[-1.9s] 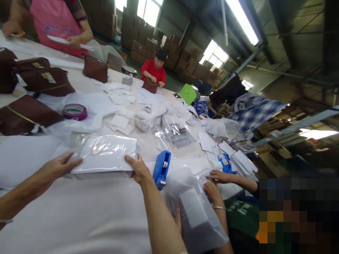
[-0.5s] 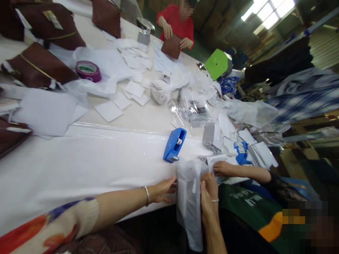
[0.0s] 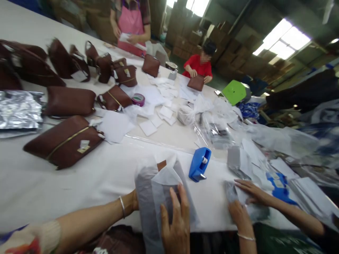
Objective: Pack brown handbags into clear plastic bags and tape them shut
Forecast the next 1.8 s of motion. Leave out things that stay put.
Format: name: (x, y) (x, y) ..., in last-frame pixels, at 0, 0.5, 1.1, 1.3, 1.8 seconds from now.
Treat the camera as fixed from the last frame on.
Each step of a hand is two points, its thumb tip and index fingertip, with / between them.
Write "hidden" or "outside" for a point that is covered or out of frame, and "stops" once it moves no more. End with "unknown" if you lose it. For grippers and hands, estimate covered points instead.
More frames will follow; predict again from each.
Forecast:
small brown handbag in frosted wrap: (162, 198) (143, 167) (148, 160) (149, 159) (154, 152)
right hand: (166, 206)/(173, 190) (135, 171)/(135, 162) (144, 166)/(145, 155) (152, 164)/(155, 153) (139, 164)/(136, 155)

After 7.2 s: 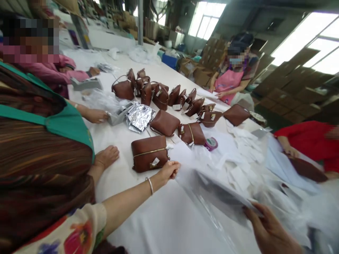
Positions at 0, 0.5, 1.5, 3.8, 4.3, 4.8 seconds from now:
small brown handbag in frosted wrap: (222, 194) (179, 144) (191, 73) stops
larger handbag in long frosted wrap: hidden outside outside (334, 196) outside outside
right hand: (247, 209)/(248, 204) (203, 153)/(203, 150) (303, 218)/(306, 223) outside outside/(237, 225) outside/(207, 234)

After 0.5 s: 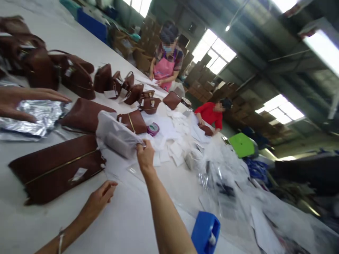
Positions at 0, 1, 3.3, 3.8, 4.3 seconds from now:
small brown handbag in frosted wrap: (119, 139) (115, 48) stops
larger handbag in long frosted wrap: (215, 155) (215, 155) (214, 143) (166, 234) outside
right hand: (140, 143)/(141, 140) (204, 161)/(205, 163) (226, 148)/(223, 145) (184, 211)/(172, 190) (159, 244)/(151, 213)

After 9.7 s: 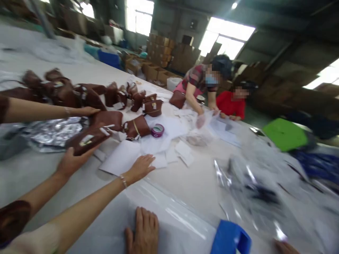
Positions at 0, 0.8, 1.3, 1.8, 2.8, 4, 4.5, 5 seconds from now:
clear plastic bag: (241, 190) (241, 190) (246, 188) (248, 190) (145, 251) (147, 219) (154, 214) (158, 200)
left hand: (154, 170)/(156, 163) (132, 221)/(138, 197) unknown
right hand: (131, 226)/(139, 209) (171, 199)/(168, 194) (236, 202)/(241, 205) (256, 194)/(253, 197) (150, 229)/(148, 224) (165, 232)/(159, 224) (181, 235)/(181, 235) (186, 235)/(190, 235)

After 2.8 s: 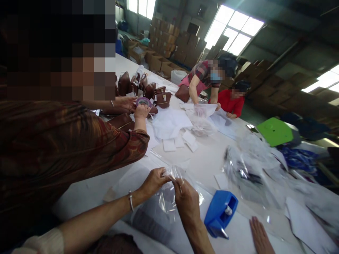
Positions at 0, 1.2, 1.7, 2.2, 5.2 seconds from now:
clear plastic bag: (175, 190) (169, 179) (171, 178) (172, 170) (213, 194)
left hand: (175, 176)/(165, 178) (161, 175)/(159, 171) (156, 172)/(156, 175) (151, 157)/(152, 162) (170, 151)/(170, 154)
right hand: (175, 181)/(171, 180) (182, 186)/(178, 182) (191, 191)/(191, 191) (196, 189)/(197, 191) (190, 157)/(189, 160)

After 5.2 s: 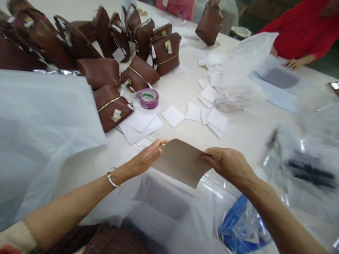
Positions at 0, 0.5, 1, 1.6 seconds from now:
brown cardboard insert: (180, 162) (180, 169) (168, 185) (172, 184)
left hand: (165, 151)/(170, 152) (161, 213)/(165, 188) (160, 212)/(163, 187) (148, 144)/(148, 129)
right hand: (206, 156)/(204, 160) (195, 162)/(196, 166) (174, 188)/(176, 195) (188, 171)/(185, 172)

